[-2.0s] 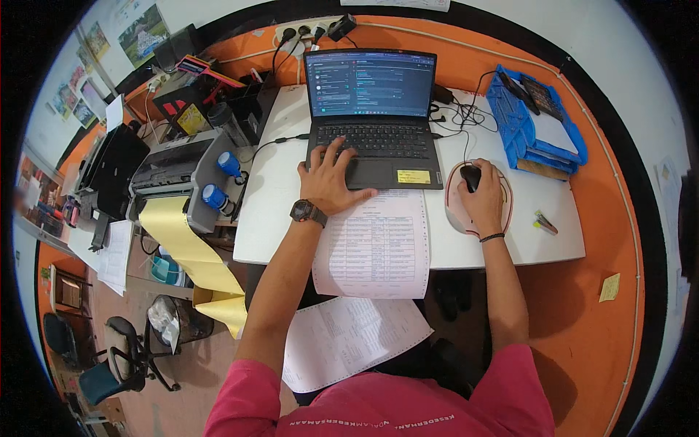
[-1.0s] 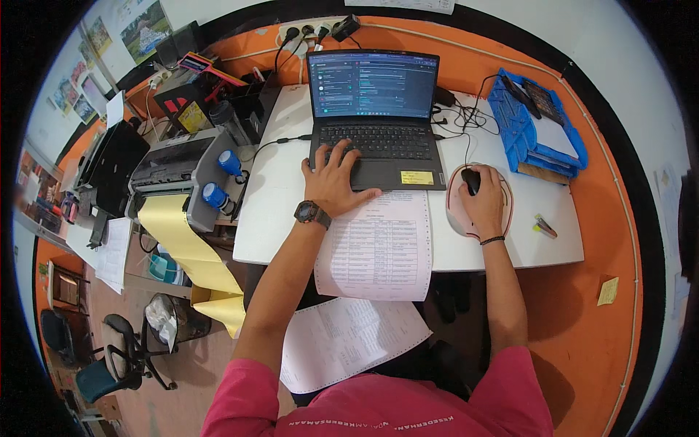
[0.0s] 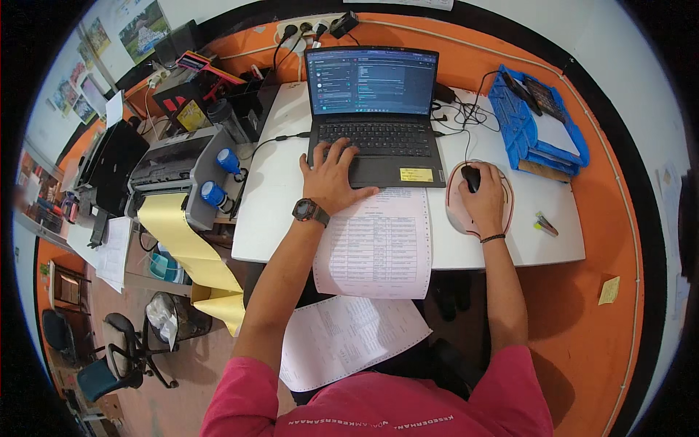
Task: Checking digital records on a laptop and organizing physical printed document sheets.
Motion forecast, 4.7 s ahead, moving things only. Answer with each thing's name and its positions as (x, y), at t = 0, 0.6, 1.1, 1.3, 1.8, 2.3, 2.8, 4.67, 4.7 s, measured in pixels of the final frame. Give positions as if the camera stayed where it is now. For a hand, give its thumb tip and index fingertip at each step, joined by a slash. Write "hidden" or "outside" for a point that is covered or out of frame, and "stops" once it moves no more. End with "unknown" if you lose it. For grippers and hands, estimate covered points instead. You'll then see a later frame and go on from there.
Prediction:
left hand: (374, 194)/(354, 153) (368, 194)/(354, 151) (366, 194)/(355, 153) (367, 194)/(358, 154) (365, 194)/(359, 155) (359, 165)/(344, 148) (350, 161)/(334, 151) stops

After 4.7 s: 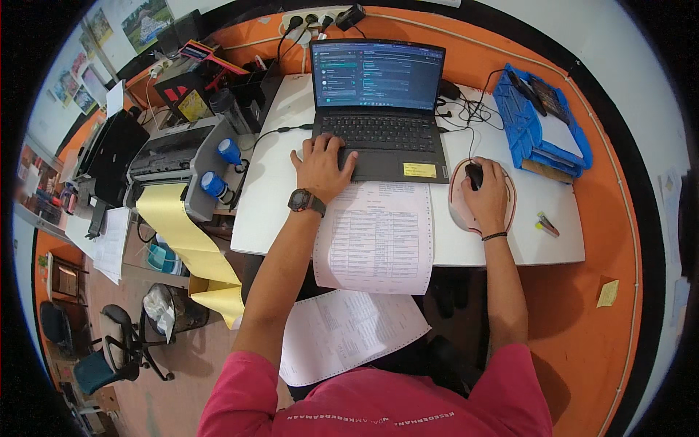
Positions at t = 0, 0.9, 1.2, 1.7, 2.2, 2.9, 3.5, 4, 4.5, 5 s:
pink printed sheet with long table: (375, 238) (375, 238) (375, 238) (375, 238) (375, 238) (375, 238) (375, 238) (375, 238) (380, 243) (389, 263)
left hand: (351, 155)/(338, 144) (351, 155)/(338, 144) (352, 154)/(339, 143) (352, 155)/(339, 144) (352, 154)/(339, 145) (351, 152)/(339, 141) (252, 170)/(250, 159) (300, 274)/(304, 265) (331, 281)/(337, 272) (349, 302)/(343, 260)

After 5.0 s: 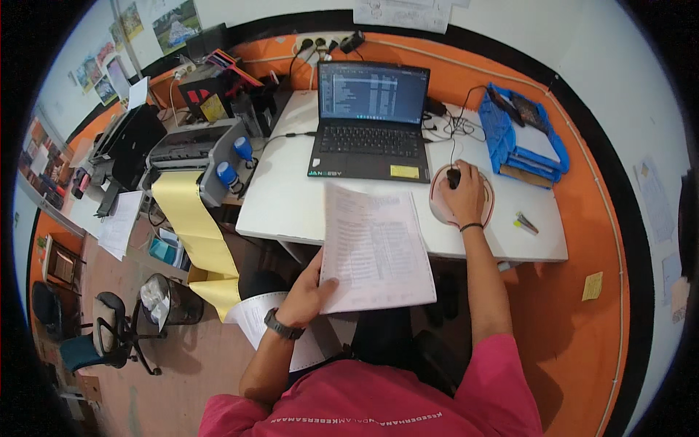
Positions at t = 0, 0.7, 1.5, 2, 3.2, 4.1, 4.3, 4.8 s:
pink printed sheet with long table: (376, 248) (369, 191) stops
pink and yellow continuous printer paper: (217, 268) (217, 268) (220, 288) (223, 298) stops
left hand: (338, 283)/(336, 246) (306, 209)/(294, 189) (285, 314)/(286, 308) (263, 344)/(251, 317) (231, 328)/(236, 322) (323, 304)/(322, 301) stops
right hand: (448, 179)/(459, 161) (449, 177)/(462, 159) (312, 318)/(314, 329) (319, 311)/(307, 321) (282, 314)/(268, 305) (363, 300)/(368, 289) (333, 305)/(339, 297) (334, 303)/(343, 299)

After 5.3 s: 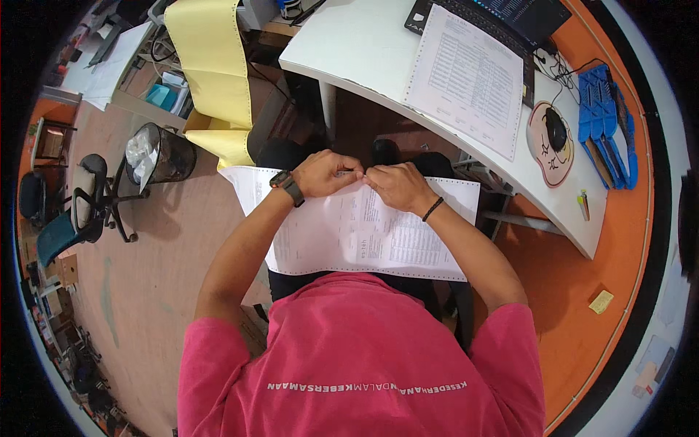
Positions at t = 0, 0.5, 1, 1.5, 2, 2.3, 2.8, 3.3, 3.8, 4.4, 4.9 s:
pink printed form sheet: (418, 229) (424, 230) (420, 229) (406, 214) (446, 226) (513, 235) (481, 84) (493, 84) (475, 87) stops
pink and yellow continuous printer paper: (232, 155) (230, 157) (228, 158) (224, 160) (227, 156) (220, 160) (218, 157) (221, 152) (209, 172) (155, 33) (45, 131)
left hand: (361, 177)/(359, 176) (364, 181)/(363, 177) (356, 169)/(339, 172) (343, 161)/(332, 162) (366, 170)/(356, 170) (359, 159)/(350, 162) (351, 159)/(343, 160) (354, 161)/(346, 161) (354, 176)/(343, 176) (159, 154)/(161, 143) unknown
right hand: (365, 181)/(376, 180) (368, 183)/(383, 186) (380, 205)/(401, 191) (453, 209)/(449, 214) (509, 219)/(507, 225) (544, 271)/(537, 265) (475, 140)/(473, 136) (479, 129)/(478, 127) (356, 221)/(366, 191) unknown

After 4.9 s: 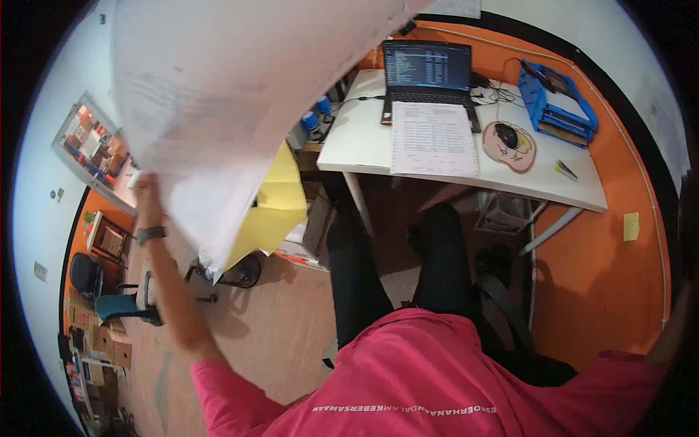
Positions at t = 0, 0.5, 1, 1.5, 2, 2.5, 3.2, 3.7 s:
pink printed sheet with short table: hidden (459, 251) (448, 276) (451, 269) (447, 270) (448, 265) (484, 260) (458, 152)
pink and yellow continuous printer paper: (224, 147) (290, 238) (301, 252) (311, 228) (307, 231) (311, 236) (309, 238) (304, 232)
left hand: (144, 174)/(156, 177) (220, 243)/(206, 247) (377, 234)/(370, 220) (399, 240)/(393, 243) (395, 235)/(389, 242) (394, 221)/(388, 226) (390, 212)/(385, 221) (405, 221)/(398, 228)
right hand: (465, 19)/(456, 28) (509, 215)/(507, 221) (484, 248)/(486, 255) (411, 233)/(410, 227) (403, 239)/(413, 237) (480, 232)/(478, 234) (527, 245)/(523, 253) (502, 171)/(498, 167)

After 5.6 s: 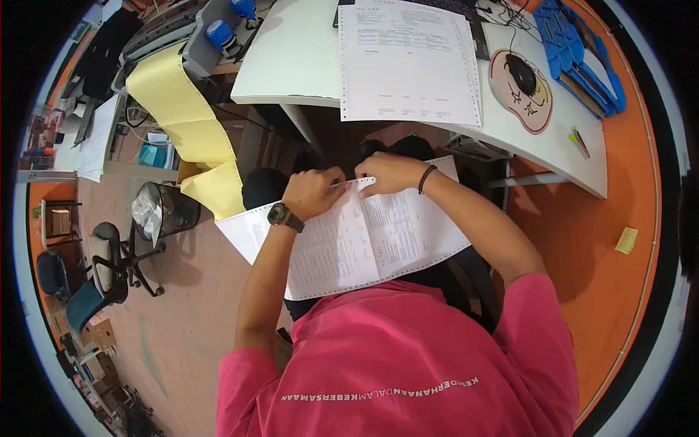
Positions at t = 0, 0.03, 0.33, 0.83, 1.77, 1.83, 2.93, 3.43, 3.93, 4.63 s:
pink printed sheet with short table: (415, 222) (415, 223) (413, 222) (414, 221) (445, 211) (446, 209) (362, 222) (383, 203) stops
pink and yellow continuous printer paper: (226, 208) (226, 209) (226, 204) (229, 204) (222, 212) (221, 214) (209, 264) (208, 229) (218, 211) (220, 207)
left hand: (347, 186)/(337, 182) (346, 185)/(336, 182) (341, 180)/(335, 180) (343, 175)/(336, 175) (340, 186)/(331, 181) (339, 188)/(330, 185) (131, 297)/(135, 276) (313, 211)/(306, 206) (311, 192)/(302, 188) (317, 202)/(311, 203)
right hand: (362, 197)/(365, 182) (360, 197)/(366, 184) (352, 186)/(368, 186) (363, 179)/(380, 173) (489, 172)/(493, 172) (491, 167)/(496, 165) (408, 170)/(416, 178) (343, 264)/(346, 244) (435, 205)/(449, 167) (334, 209)/(349, 201)

